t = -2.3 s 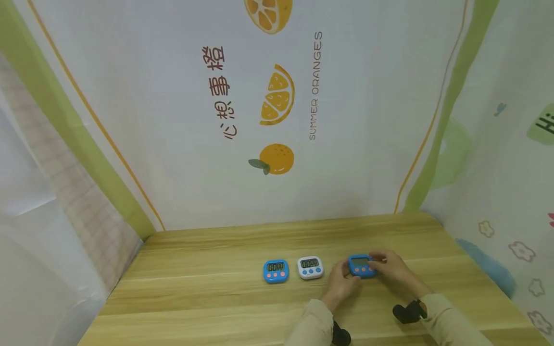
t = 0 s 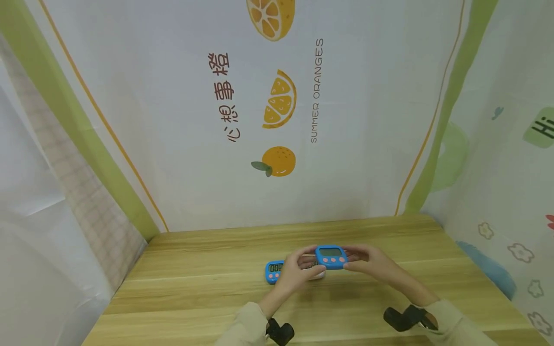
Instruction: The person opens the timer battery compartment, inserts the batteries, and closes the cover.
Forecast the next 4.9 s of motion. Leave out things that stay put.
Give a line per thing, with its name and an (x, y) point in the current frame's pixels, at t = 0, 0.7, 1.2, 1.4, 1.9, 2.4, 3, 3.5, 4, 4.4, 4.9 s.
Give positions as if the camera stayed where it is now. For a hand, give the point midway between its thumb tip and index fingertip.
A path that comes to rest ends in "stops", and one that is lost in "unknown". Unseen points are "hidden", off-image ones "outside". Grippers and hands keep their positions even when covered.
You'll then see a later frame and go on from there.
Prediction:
blue digital timer: (332, 257) (308, 253) (308, 251) (309, 252) (306, 252) (304, 257) (305, 251) (304, 250) (305, 253) stops
left hand: (317, 258) (292, 252) (294, 258) (297, 260) (292, 253) (292, 247) (292, 245) (292, 246) (294, 248) stops
right hand: (340, 257) (316, 252) (314, 249) (315, 248) (314, 247) (307, 251) stops

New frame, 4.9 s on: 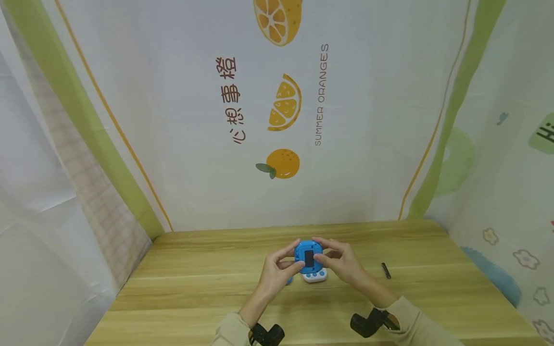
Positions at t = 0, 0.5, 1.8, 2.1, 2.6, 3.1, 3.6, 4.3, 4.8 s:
blue battery cover: (318, 258) (319, 259) (337, 263) (339, 283) (340, 298) stops
right hand: (311, 249) (311, 250) (329, 259) (331, 279) (332, 295) (332, 296) (345, 274) (381, 263) (384, 270)

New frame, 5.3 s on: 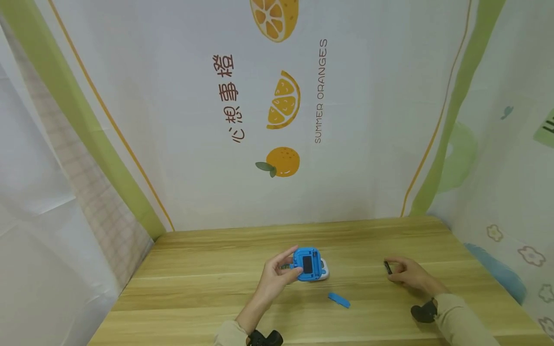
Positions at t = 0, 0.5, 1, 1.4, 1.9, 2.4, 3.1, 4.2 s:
small black battery: (388, 268) (389, 264) (354, 250) (332, 255) (317, 267) stops
right hand: (383, 270) (384, 265) (351, 251) (327, 255) (311, 268) (313, 268) (312, 268) (310, 265)

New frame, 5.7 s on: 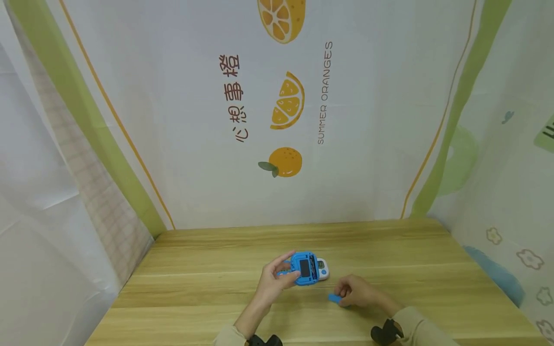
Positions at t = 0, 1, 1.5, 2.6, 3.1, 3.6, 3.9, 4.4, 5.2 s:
blue battery cover: (337, 299) (336, 300) (332, 280) (314, 262) (313, 262) (313, 264) (314, 265) (314, 269) hidden
right hand: (334, 302) (335, 302) (325, 279) (309, 257) (308, 257) (307, 258) (307, 258) (309, 264) (311, 263)

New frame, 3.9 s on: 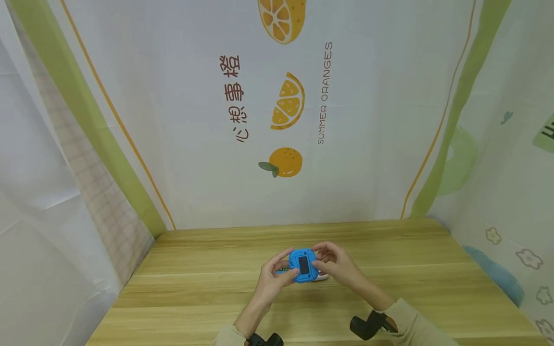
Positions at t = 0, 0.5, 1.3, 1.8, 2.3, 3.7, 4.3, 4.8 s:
blue digital timer: (304, 265) (305, 269) (308, 265) (305, 257) (310, 254) (329, 253) (349, 256) (351, 264)
left hand: (291, 260) (292, 262) (296, 259) (292, 255) (291, 254) (314, 254) (337, 259) (339, 268)
right hand: (308, 258) (309, 263) (311, 263) (312, 261) (318, 256) (335, 254) (354, 257) (356, 265)

